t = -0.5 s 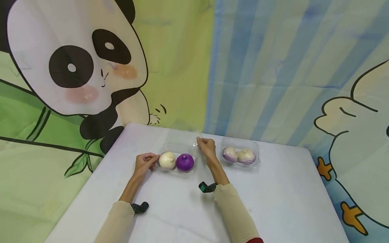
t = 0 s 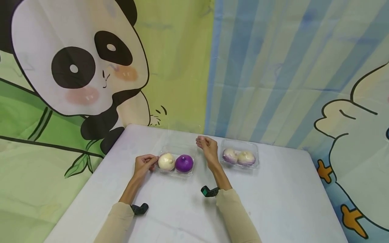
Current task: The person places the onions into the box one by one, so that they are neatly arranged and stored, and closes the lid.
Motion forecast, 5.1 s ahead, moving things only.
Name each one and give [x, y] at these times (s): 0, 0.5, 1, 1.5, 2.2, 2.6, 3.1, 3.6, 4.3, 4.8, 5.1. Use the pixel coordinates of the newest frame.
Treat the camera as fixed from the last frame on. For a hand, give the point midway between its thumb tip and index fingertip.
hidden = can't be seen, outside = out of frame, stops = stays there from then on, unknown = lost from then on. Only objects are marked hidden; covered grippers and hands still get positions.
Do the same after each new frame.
right hand: [198, 138] [194, 143] [192, 150] [190, 152] [201, 155] [190, 173] [189, 175] [192, 173] [193, 170] stops

